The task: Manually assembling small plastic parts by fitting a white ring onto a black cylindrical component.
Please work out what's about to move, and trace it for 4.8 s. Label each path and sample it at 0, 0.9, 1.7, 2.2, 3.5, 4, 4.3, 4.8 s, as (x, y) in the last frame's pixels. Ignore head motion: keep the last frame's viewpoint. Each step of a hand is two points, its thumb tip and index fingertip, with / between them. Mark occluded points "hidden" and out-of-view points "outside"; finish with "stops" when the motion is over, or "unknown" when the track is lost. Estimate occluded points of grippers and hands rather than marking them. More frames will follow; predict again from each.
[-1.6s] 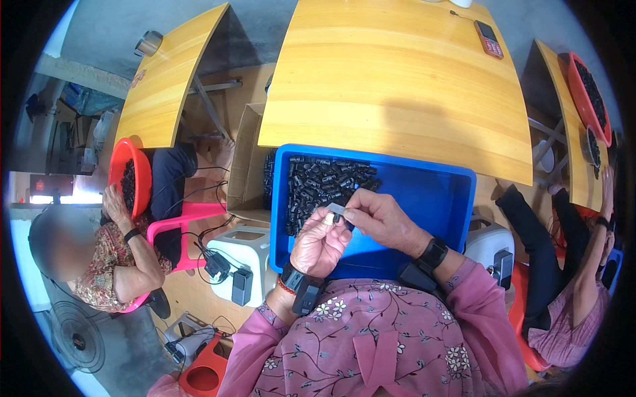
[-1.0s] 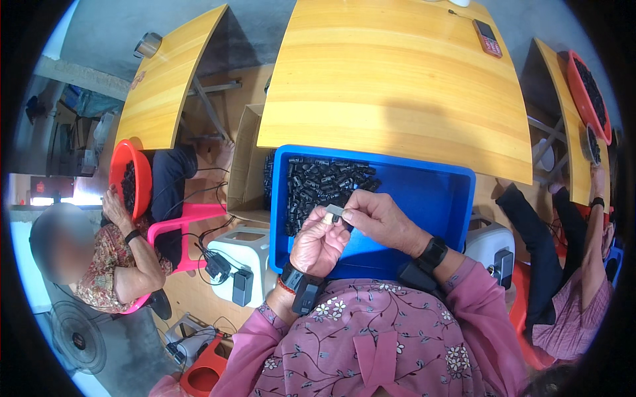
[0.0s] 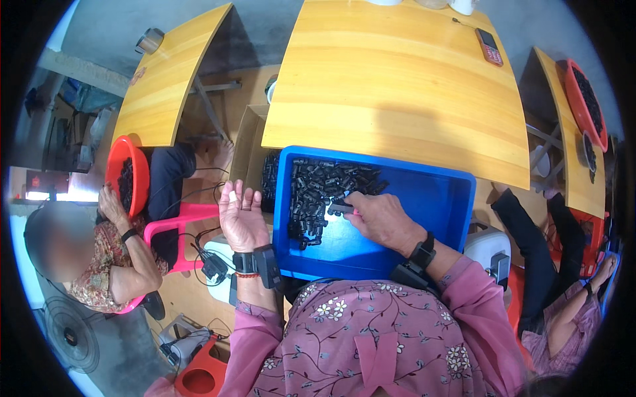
small knife with pink handle: (351, 209) (357, 207) (362, 199) (363, 202) (362, 198) (360, 205) (359, 207) (362, 200)
left hand: (229, 195)/(230, 183) (326, 216)/(326, 206) (337, 220)/(335, 213) (344, 222)/(341, 215) (338, 219)/(345, 212) (336, 220)/(344, 215) stops
right hand: (352, 216)/(353, 203) (362, 213)/(367, 207) (356, 212)/(356, 210) (355, 216)/(356, 219) (354, 213)/(353, 212) (351, 216)/(347, 208) (351, 222)/(349, 215) (351, 210)/(354, 214)

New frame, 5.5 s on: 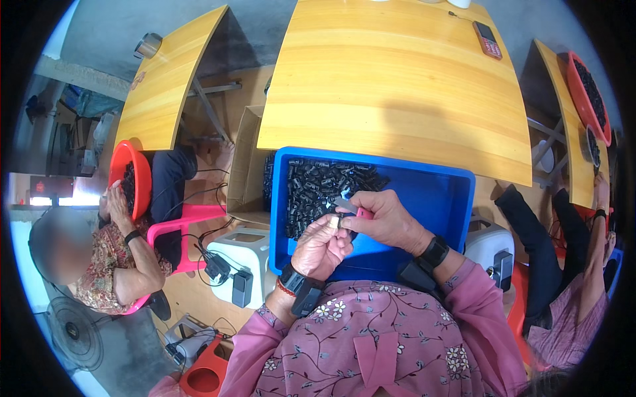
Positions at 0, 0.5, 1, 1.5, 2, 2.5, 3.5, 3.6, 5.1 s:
small knife with pink handle: (355, 209) (346, 204) (340, 211) (339, 210) (339, 217) (342, 210) (346, 202) (346, 203) (340, 209)
left hand: (331, 220)/(341, 218) (327, 219)/(335, 214) (326, 216)/(331, 214) (326, 216)/(334, 217) (325, 219)/(330, 217) (328, 216)/(335, 216) (326, 217)/(333, 217) (327, 216)/(334, 217) (243, 205)/(239, 195)
right hand: (347, 224)/(345, 214) (351, 207)/(353, 212) (346, 216)/(348, 219) (345, 215)/(349, 219) (345, 220)/(350, 224) (347, 214)/(349, 218) (350, 210)/(355, 216) (350, 210)/(355, 216) (351, 216)/(347, 209)

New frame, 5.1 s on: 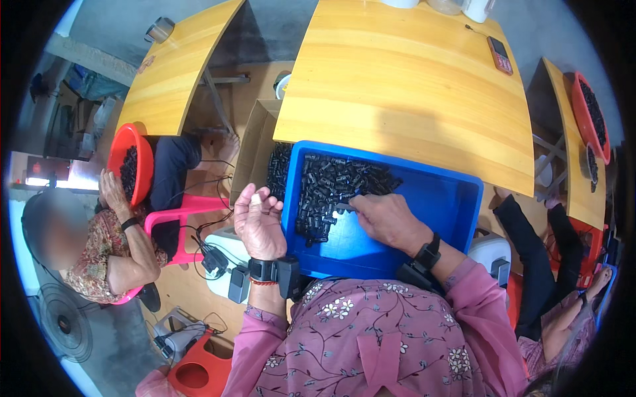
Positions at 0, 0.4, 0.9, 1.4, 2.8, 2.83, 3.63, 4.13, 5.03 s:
small knife with pink handle: (351, 207) (363, 205) (370, 206) (367, 201) (378, 202) (378, 202) (382, 195) (383, 191) (361, 208)
left hand: (254, 196)/(249, 186) (280, 201)/(273, 191) (347, 216)/(347, 210) (347, 213)/(348, 204) (356, 218)/(351, 210) (357, 219)/(351, 211) (355, 218)/(357, 208) (347, 217)/(351, 213) (343, 216)/(347, 208)
right hand: (361, 215)/(358, 207) (363, 215)/(362, 206) (360, 220)/(359, 214) (359, 218)/(359, 215) (367, 214)/(367, 207) (367, 214)/(366, 208) (374, 208)/(370, 208) (378, 204)/(373, 203) (368, 213)/(370, 212)

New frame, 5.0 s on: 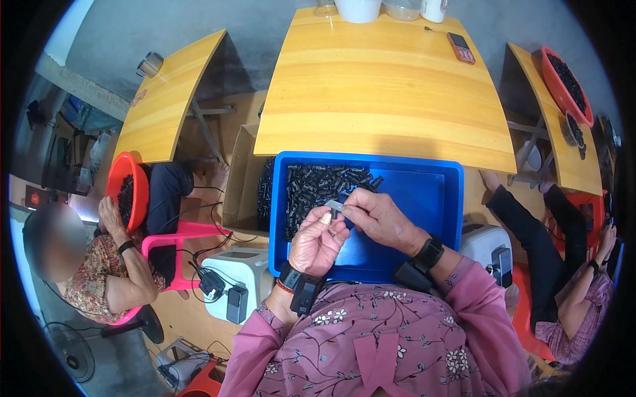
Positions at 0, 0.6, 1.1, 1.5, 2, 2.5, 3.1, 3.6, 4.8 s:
small knife with pink handle: (341, 207) (340, 207) (339, 207) (339, 211) (341, 207) (339, 210) (342, 202) (338, 209) (350, 198)
right hand: (347, 211)/(350, 211) (346, 211)/(352, 213) (345, 210)/(351, 213) (344, 215)/(351, 217) (346, 211)/(350, 217) (344, 214)/(349, 217) (345, 208)/(350, 215) (343, 212)/(345, 215) (342, 211)/(339, 203)

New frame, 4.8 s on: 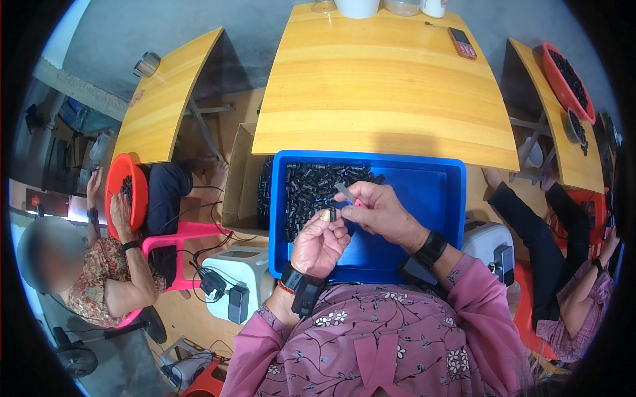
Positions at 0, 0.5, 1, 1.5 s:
small knife with pink handle: (352, 198) (353, 200) (377, 174) (373, 187)
small black plastic part: (333, 213) (338, 217) (242, 198) hidden
left hand: (325, 213)/(332, 213) (329, 215)/(339, 215) (238, 204)/(236, 201) (234, 201)/(220, 197)
right hand: (344, 212)/(340, 203) (341, 213)/(342, 209) (372, 181)/(375, 179) (374, 197)/(382, 188)

